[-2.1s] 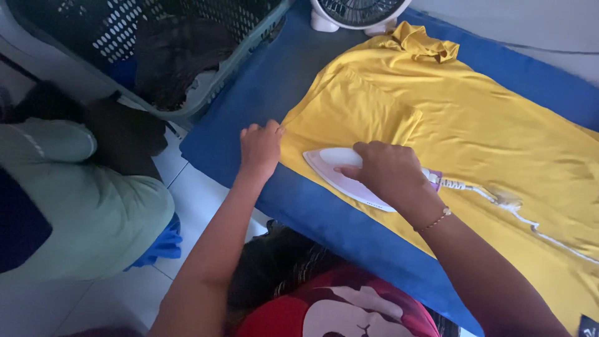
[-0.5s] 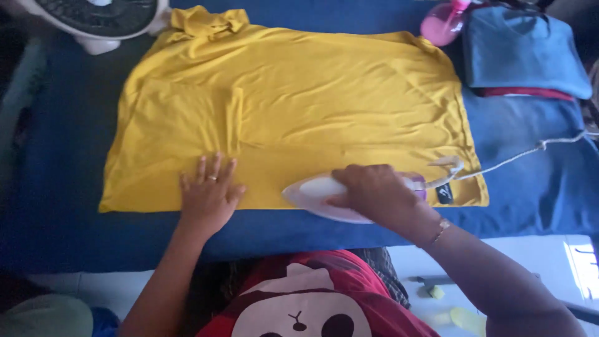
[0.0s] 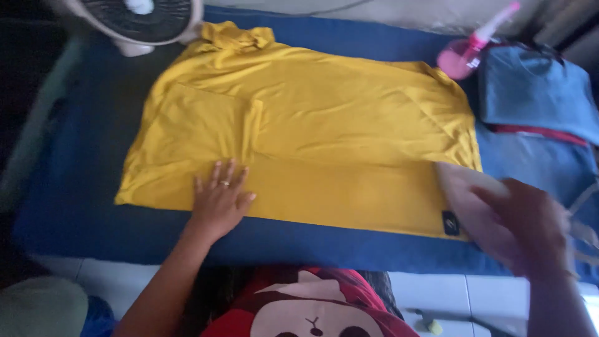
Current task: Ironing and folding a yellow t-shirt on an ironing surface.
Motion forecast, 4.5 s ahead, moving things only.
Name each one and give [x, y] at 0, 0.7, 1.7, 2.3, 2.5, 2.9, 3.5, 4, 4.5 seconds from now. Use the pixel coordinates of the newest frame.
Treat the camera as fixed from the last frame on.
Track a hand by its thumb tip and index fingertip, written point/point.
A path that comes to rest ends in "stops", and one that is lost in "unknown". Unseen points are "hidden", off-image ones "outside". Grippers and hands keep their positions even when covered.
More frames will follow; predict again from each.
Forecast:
yellow t-shirt: [309, 140] [314, 127] [288, 120] [298, 125] [302, 126] [296, 126] [297, 125] [303, 126] [291, 133]
white and purple iron: [496, 213] [462, 177] stops
left hand: [254, 193]/[246, 167] [194, 111]/[193, 100] [154, 174]/[162, 168] [162, 149]/[159, 145] [165, 148]/[160, 139] [146, 147]/[156, 138] [153, 136]/[149, 132] [155, 127]/[153, 129] [196, 169]/[186, 145]
right hand: [484, 207]/[486, 202] [364, 132]/[366, 118] [247, 173]/[241, 172] [254, 161]/[264, 158] [251, 161]/[262, 159] [253, 166]/[255, 157] [256, 159]/[255, 150] [257, 145]/[262, 145] [224, 199]/[225, 168]

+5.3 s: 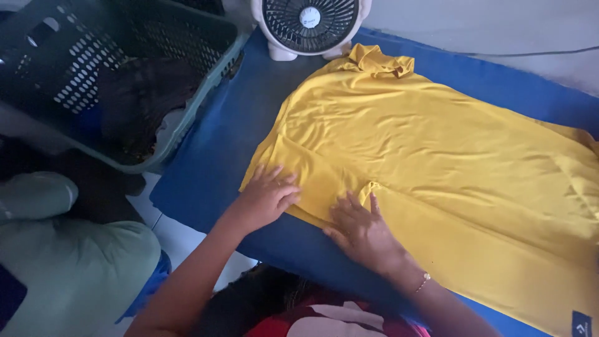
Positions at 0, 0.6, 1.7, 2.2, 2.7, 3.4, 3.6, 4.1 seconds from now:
white and purple iron: hidden outside outside [463, 215] [343, 175] [379, 192] [378, 198] [359, 203]
left hand: [300, 194]/[301, 189] [314, 185]/[305, 153] [350, 215]/[340, 178] [328, 202]/[308, 167] [311, 206]/[284, 167] [311, 206]/[282, 165] [311, 207]/[282, 165] [310, 211]/[273, 169]
right hand: [323, 229]/[330, 209] [327, 209]/[342, 171] outside [446, 191]/[478, 203] [315, 164]/[336, 151] [348, 181]/[366, 167] [342, 188]/[360, 172] [329, 199]/[341, 183]

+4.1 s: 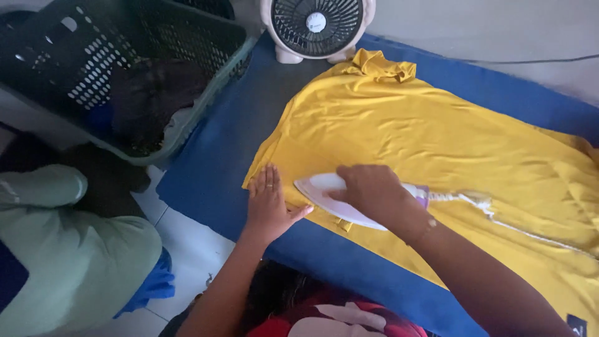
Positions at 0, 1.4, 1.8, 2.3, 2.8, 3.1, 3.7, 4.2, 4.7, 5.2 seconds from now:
yellow t-shirt: [435, 178] [430, 170] [443, 188] [443, 188] [443, 188] [443, 188] [443, 188] [443, 188] [443, 191] [437, 186]
white and purple iron: [358, 199] [411, 120] [413, 154] [457, 129] [576, 208] outside outside stops
left hand: [311, 208]/[276, 167] [315, 73]/[316, 73] [340, 111]/[344, 94] [353, 127]/[348, 111] [347, 126]/[342, 110] [355, 125]/[348, 108] [362, 259]/[375, 227] [361, 230]/[368, 223] [360, 246]/[370, 222] [331, 218]/[336, 216]
right hand: [330, 196]/[342, 181] [380, 107]/[402, 99] [381, 149]/[393, 137] [427, 111]/[444, 103] [540, 179]/[569, 179] outside [578, 293]/outside [538, 331]/[530, 310] [540, 336]/[540, 315] outside/[569, 326]

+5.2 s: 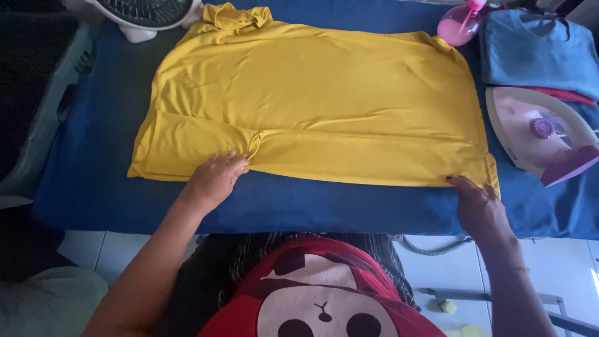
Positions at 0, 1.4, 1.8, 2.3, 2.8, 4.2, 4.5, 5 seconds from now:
yellow t-shirt: [318, 105] [314, 136] [314, 136] [316, 146] [312, 139] [311, 141] [313, 139] [312, 146]
left hand: [239, 170]/[244, 167] [211, 107]/[193, 90] [236, 92]/[226, 76] [252, 48]/[256, 38] [242, 26]/[241, 28] [274, 81]/[262, 65] [273, 82]/[261, 64] [276, 79]/[260, 62]
right hand: [466, 192]/[452, 180] [432, 120]/[450, 107] [434, 97]/[446, 90] [435, 63]/[437, 48] [455, 55]/[464, 54] [448, 74]/[451, 75] [450, 79]/[446, 81] [470, 65]/[478, 76]

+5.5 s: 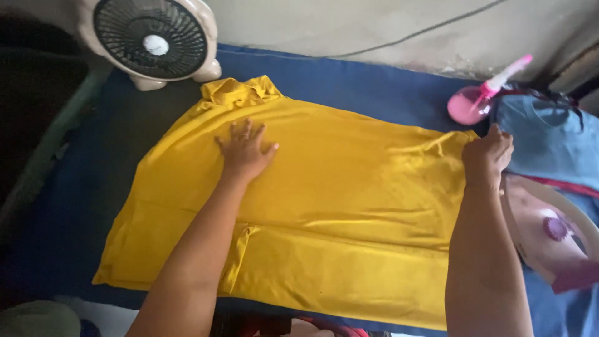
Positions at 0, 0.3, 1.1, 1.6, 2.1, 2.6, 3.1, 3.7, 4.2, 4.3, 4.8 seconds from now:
yellow t-shirt: [314, 206] [313, 209] [303, 205] [303, 199] [305, 201] [305, 201] [311, 195] [314, 201] [312, 205] stops
left hand: [277, 145]/[263, 125] [288, 122]/[286, 111] [293, 105]/[293, 106] [299, 106]/[299, 90] [294, 151]/[292, 129] [260, 159]/[256, 143] [199, 89]/[197, 89] [196, 79]/[202, 83] [243, 119]/[234, 103] [247, 119]/[237, 105] [304, 106]/[305, 103]
right hand: [481, 144]/[491, 130] [415, 147]/[436, 138] [443, 136]/[444, 132] [441, 135]/[452, 132] [420, 165]/[438, 154] [429, 202]/[445, 182] [392, 156]/[410, 143] [398, 161]/[414, 146] [421, 138]/[442, 132] [423, 139]/[444, 132] [411, 132]/[415, 117]

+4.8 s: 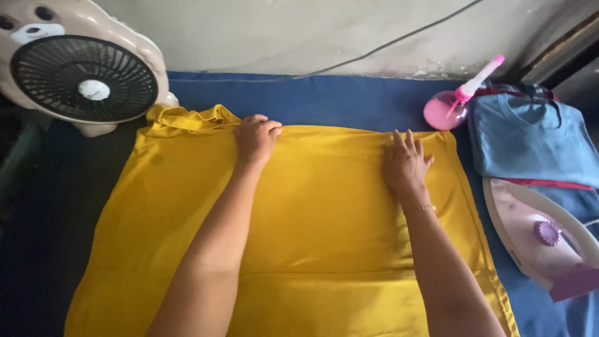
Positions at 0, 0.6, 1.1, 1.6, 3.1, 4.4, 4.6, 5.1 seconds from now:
yellow t-shirt: [295, 234] [301, 234] [295, 235] [295, 235] [299, 233] [289, 272] [298, 271] [290, 260]
left hand: [276, 130]/[277, 126] [286, 122]/[287, 119] [300, 174]/[297, 151] [265, 220]/[258, 186] [194, 145]/[192, 150] [112, 312]/[110, 298] [150, 333]/[142, 329] [177, 200]/[179, 193]
right hand: [391, 148]/[394, 132] [384, 138]/[384, 130] [385, 167]/[401, 150] [420, 211]/[441, 192] [418, 156]/[412, 153] [473, 259]/[462, 251] [476, 262]/[473, 268] [462, 203]/[460, 206]

